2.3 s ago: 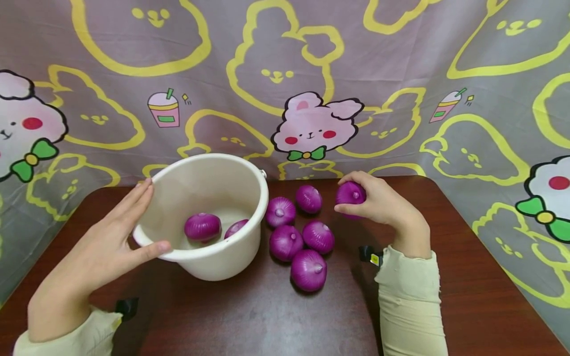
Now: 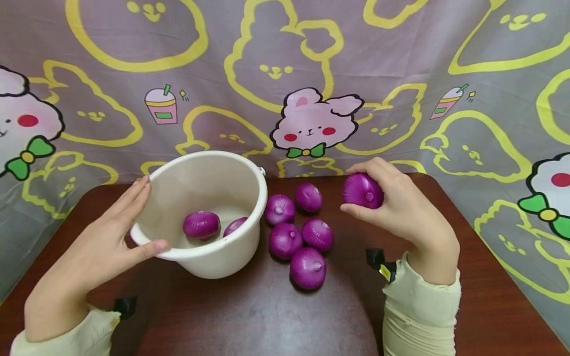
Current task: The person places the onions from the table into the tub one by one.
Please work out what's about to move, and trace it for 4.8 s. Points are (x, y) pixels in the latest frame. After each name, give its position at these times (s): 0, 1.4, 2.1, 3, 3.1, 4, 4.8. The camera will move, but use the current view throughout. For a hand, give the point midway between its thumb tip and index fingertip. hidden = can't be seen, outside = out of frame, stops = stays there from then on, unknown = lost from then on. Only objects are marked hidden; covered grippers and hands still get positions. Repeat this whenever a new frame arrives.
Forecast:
purple onion: (363, 193) (346, 200) (334, 204) (313, 208) (311, 208) (294, 206) (275, 201)
right hand: (345, 195) (328, 202) (316, 205) (294, 212) (291, 212) (275, 210) (254, 204)

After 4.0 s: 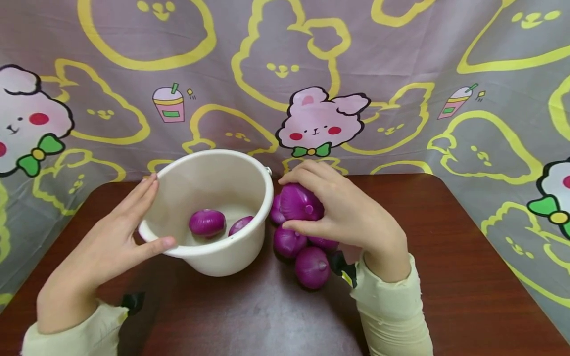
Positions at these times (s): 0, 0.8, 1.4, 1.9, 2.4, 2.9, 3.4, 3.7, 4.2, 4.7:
purple onion: (300, 205) (280, 199) (256, 199) (239, 199) (230, 200) (229, 204) (204, 240) stops
right hand: (281, 208) (260, 202) (235, 203) (219, 203) (211, 204) (210, 208) (214, 207) (216, 199) (230, 197) (248, 198)

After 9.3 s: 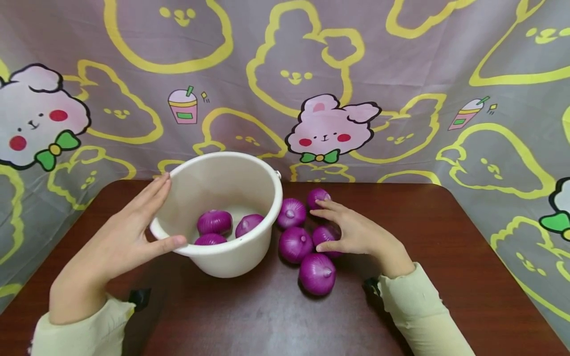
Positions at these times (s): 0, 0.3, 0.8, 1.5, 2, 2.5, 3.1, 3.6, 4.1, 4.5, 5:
purple onion: (327, 240) (327, 240) (326, 240) (326, 240) (326, 239) (329, 235) (333, 231) (337, 228) (342, 225) (346, 223) (349, 222)
right hand: (314, 232) (314, 235) (315, 243) (317, 245) (316, 243) (319, 240) (322, 235) (325, 231) (328, 228) (331, 226) (333, 225)

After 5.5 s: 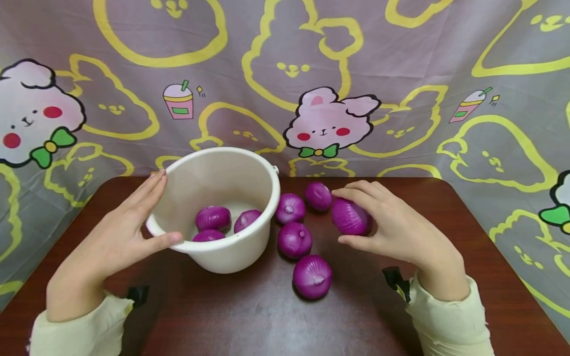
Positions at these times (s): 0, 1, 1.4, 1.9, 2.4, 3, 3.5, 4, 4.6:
purple onion: (352, 218) (356, 220) (356, 220) (348, 221) (334, 219) (318, 214) (306, 209) (296, 203) (274, 196)
right hand: (335, 219) (340, 221) (337, 223) (331, 226) (315, 225) (299, 218) (286, 215) (278, 207) (254, 203)

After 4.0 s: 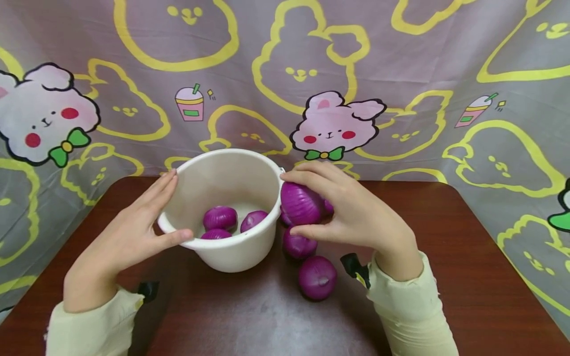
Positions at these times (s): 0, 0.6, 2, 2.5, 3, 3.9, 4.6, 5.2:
purple onion: (303, 204) (282, 196) (237, 189) (227, 186) (222, 182) (233, 217) stops
right hand: (285, 207) (263, 203) (218, 197) (208, 193) (203, 189) (202, 189) (210, 180) (223, 194)

